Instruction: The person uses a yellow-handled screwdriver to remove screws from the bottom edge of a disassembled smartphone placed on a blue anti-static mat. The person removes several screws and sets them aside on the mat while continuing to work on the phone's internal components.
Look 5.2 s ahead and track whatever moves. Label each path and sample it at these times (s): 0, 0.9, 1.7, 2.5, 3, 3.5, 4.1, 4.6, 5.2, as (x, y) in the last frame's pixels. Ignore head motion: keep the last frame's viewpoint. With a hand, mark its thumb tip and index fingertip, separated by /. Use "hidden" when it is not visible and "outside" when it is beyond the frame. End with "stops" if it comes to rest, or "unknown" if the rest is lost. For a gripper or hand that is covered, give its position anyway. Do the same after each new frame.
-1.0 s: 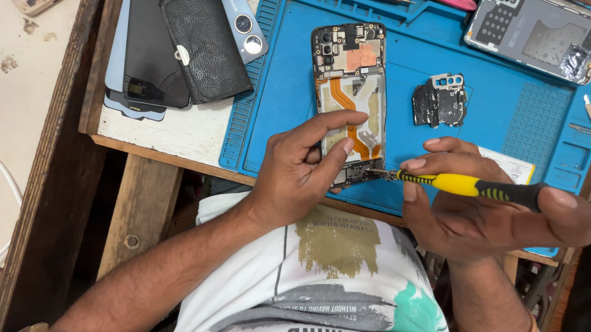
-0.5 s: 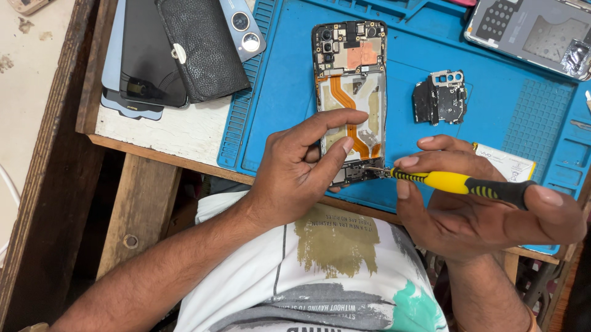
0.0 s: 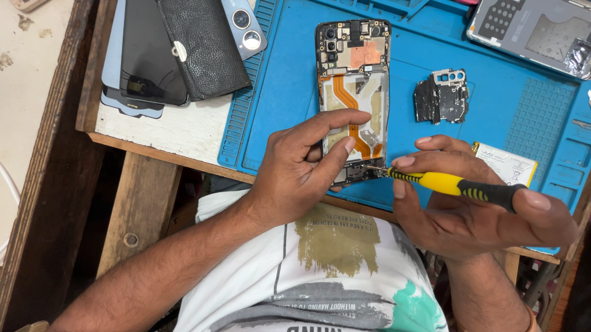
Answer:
disassembled smartphone: (354, 103) (351, 104) (354, 107) (359, 111) (357, 110) (359, 111) (361, 111) (364, 106) (374, 117)
yellow and black screwdriver: (445, 183) (439, 167) (430, 168) (430, 168) (427, 166) (429, 166) (430, 177) (500, 121) (445, 117)
left hand: (351, 147)/(363, 118) (350, 143)/(362, 115) (348, 145)/(359, 117) (349, 149)/(362, 120) (350, 148)/(363, 121) (352, 149)/(364, 121) (352, 148)/(364, 120) (351, 149)/(365, 119) (354, 162)/(370, 139)
right hand: (398, 171)/(483, 181) (393, 177)/(489, 162) (384, 177)/(482, 154) (382, 174)/(477, 150) (381, 183)/(476, 151) (381, 179)/(476, 152) (385, 175)/(489, 165) (474, 136)/(571, 116) (402, 144)/(417, 130)

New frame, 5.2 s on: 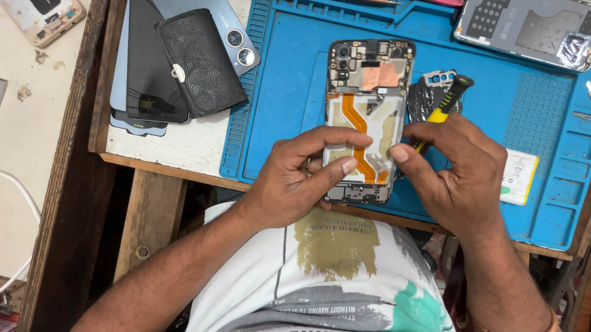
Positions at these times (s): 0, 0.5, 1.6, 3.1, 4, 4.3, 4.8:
disassembled smartphone: (366, 122) (374, 128) (288, 57) (310, 74) (403, 134) stops
yellow and black screwdriver: (436, 118) (418, 128) (443, 110) (457, 121) (490, 119) (487, 117) (468, 121)
left hand: (348, 167)/(363, 144) (352, 168)/(349, 98) (267, 97)/(234, 31) (308, 122)/(324, 107) (390, 186)/(399, 133) (380, 176)/(380, 132) (378, 172)/(380, 155)
right hand: (395, 146)/(410, 132) (401, 142)/(398, 141) (423, 121)/(461, 83) (441, 132)/(533, 80) (481, 130)/(570, 64) (478, 129)/(567, 60) (458, 129)/(541, 60)

